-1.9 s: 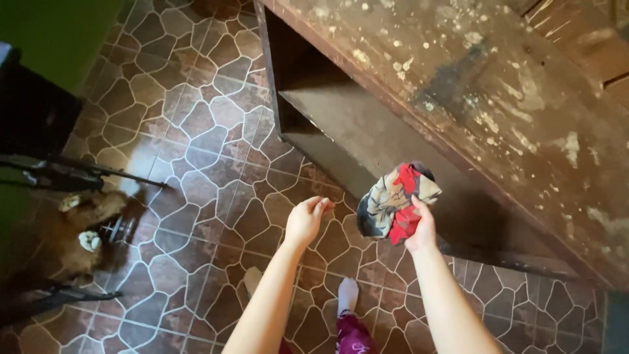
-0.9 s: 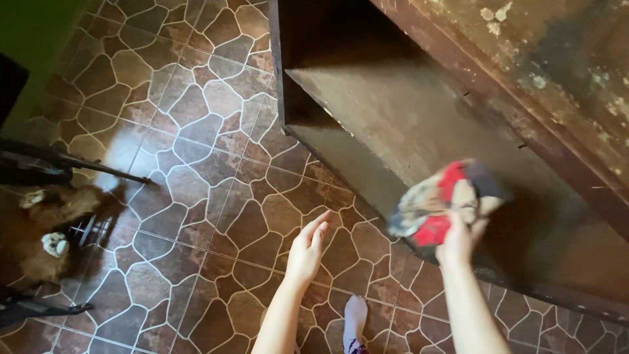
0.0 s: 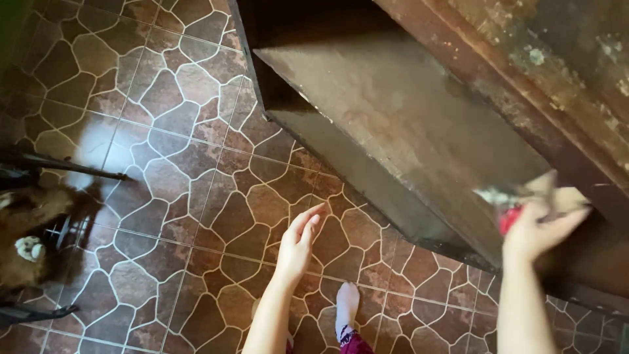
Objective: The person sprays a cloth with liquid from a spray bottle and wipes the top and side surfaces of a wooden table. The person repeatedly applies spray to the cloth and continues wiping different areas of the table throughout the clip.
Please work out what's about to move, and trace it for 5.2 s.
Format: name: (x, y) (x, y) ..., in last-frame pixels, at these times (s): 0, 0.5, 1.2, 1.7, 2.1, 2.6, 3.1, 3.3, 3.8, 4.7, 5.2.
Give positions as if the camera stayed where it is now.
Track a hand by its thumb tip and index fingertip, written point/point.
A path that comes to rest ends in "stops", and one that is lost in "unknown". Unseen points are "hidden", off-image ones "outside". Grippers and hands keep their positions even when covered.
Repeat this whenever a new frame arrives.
red, beige and dark patterned cloth: (531, 204) (384, 126) (315, 81) (397, 165) (307, 72) (445, 166) (381, 115) (363, 86) (354, 71) (410, 199) (326, 113)
left hand: (317, 218)/(323, 207) (329, 219)/(334, 209) (296, 196)/(301, 185) (282, 177)/(289, 168) (277, 166)/(285, 157) (286, 165)/(295, 157) (286, 165)/(295, 158) (279, 158)/(288, 149) (282, 161)/(290, 152) (306, 184)/(316, 174) (297, 186)/(305, 176)
right hand: (532, 199)/(556, 195) (355, 148)/(360, 126) (289, 108)/(288, 82) (379, 191)/(372, 170) (281, 89)/(272, 66) (440, 175)/(441, 176) (357, 110)/(369, 95) (335, 93)/(343, 82) (327, 66)/(340, 47) (394, 212)/(391, 193) (311, 123)/(303, 102)

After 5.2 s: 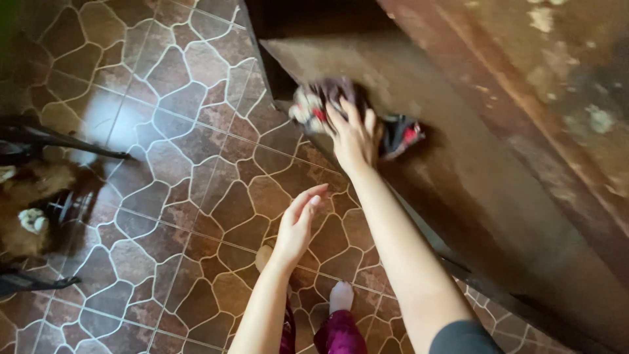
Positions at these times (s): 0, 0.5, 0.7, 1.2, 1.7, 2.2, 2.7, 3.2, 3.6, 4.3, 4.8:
red, beige and dark patterned cloth: (352, 118) (497, 230) (462, 230) (484, 213) (483, 210) (501, 203) (495, 190) (429, 127) (507, 169) (478, 178) (395, 72)
left hand: (316, 199)/(325, 187) (381, 212)/(388, 201) (383, 224)/(391, 213) (374, 247)/(382, 239) (378, 252)/(386, 242) (363, 235)/(370, 225) (368, 234)/(374, 225) (364, 237)/(370, 226) (327, 229)/(334, 215) (298, 217)/(304, 200) (257, 176)/(264, 162)
right hand: (335, 128)/(328, 105) (476, 215)/(480, 216) (448, 233)/(452, 221) (471, 208)/(479, 203) (463, 199)/(473, 194) (479, 182)/(490, 178) (445, 147)/(448, 131) (418, 122)/(423, 119) (494, 142)/(504, 139) (457, 163)/(467, 160) (356, 66)/(365, 63)

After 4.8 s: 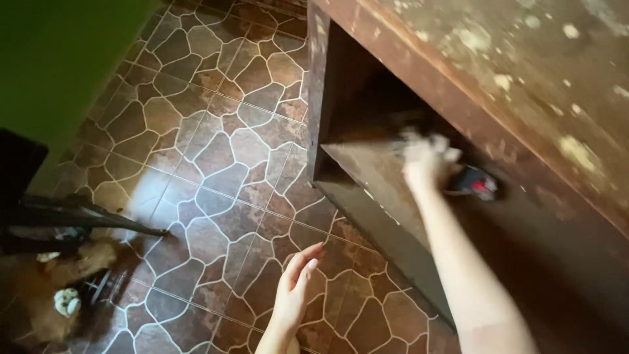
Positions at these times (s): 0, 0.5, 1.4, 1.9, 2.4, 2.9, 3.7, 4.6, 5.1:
red, beige and dark patterned cloth: (442, 162) (402, 157) (434, 209) (519, 256) (581, 305) (483, 249) (529, 269) (532, 278) (525, 276)
left hand: (315, 264)/(320, 248) (313, 246)/(320, 232) (346, 282)/(355, 266) (377, 315)/(385, 298) (374, 305)/(383, 290) (382, 279)/(389, 259) (433, 247)/(439, 230) (306, 137)/(312, 115) (444, 110)/(508, 60)
right hand: (403, 156)/(411, 152) (368, 147)/(375, 140) (422, 230)/(423, 205) (480, 230)/(493, 221) (541, 295)/(576, 293) (458, 261)/(466, 241) (506, 273)/(519, 255) (507, 274)/(518, 259) (503, 274)/(526, 258)

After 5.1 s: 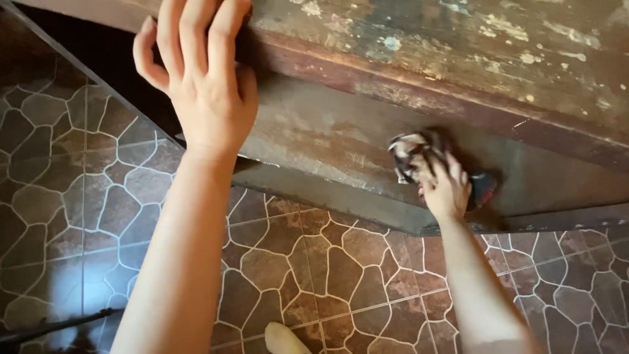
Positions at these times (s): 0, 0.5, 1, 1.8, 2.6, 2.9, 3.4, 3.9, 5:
red, beige and dark patterned cloth: (437, 169) (361, 160) (428, 171) (334, 156) (322, 101) (418, 114) (323, 113) (476, 154) (403, 154)
left hand: (236, 67)/outside (240, 77)/(247, 23) (276, 113)/(243, 54) (272, 189)/(268, 143) (278, 166)/(267, 149) (287, 172)/(262, 142) (294, 174)/(262, 140) (284, 184)/(266, 141) (272, 177)/(267, 141)
right hand: (422, 177)/(431, 154) (347, 172)/(350, 159) (410, 182)/(415, 163) (321, 171)/(324, 155) (306, 100)/(307, 91) (407, 101)/(407, 105) (304, 121)/(314, 119) (438, 166)/(443, 161) (378, 131)/(383, 144)

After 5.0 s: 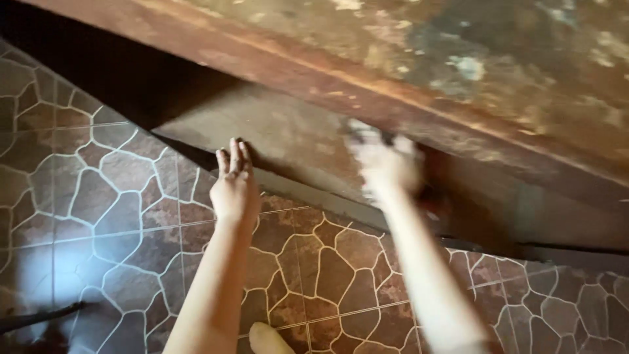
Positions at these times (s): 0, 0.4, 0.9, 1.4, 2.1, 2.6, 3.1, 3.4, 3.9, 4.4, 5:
red, beige and dark patterned cloth: (393, 167) (341, 177) (234, 128) (351, 189) (289, 116) (247, 68) (369, 107) (298, 129) (306, 149) (393, 216) (231, 148)
left hand: (243, 182)/(239, 141) (241, 181)/(248, 150) (162, 184)/(159, 159) (229, 209)/(234, 176) (227, 183)/(221, 152) (237, 164)/(228, 155) (216, 164)/(212, 138) (211, 171)/(202, 134) (222, 179)/(203, 136) (206, 181)/(205, 135) (184, 225)/(163, 192)
right hand: (368, 138)/(372, 153) (322, 191)/(326, 180) (207, 129)/(203, 118) (336, 201)/(345, 191) (261, 107)/(270, 104) (221, 68)/(232, 42) (337, 99)/(342, 93) (282, 137)/(289, 133) (293, 150)/(308, 138) (378, 225)/(384, 214) (207, 164)/(197, 150)

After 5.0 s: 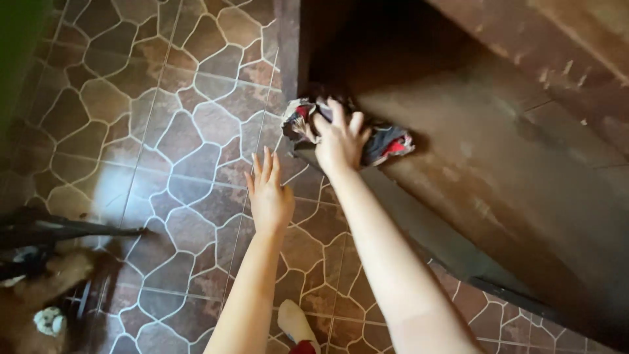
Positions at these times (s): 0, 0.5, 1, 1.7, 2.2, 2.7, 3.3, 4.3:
red, beige and dark patterned cloth: (344, 131) (364, 142) (427, 198) (540, 283) (538, 240) (526, 253) (508, 238) (525, 255)
left hand: (280, 190)/(272, 155) (283, 208)/(277, 169) (341, 214)/(343, 172) (414, 228)/(447, 193) (432, 224)/(458, 190) (426, 230)/(448, 194) (426, 236)/(440, 196) (418, 259)/(438, 219)
right hand: (316, 140)/(313, 124) (338, 150)/(328, 138) (412, 210)/(391, 193) (535, 314)/(519, 281) (534, 243)/(544, 245) (512, 231)/(528, 230) (510, 233)/(518, 228) (510, 251)/(518, 252)

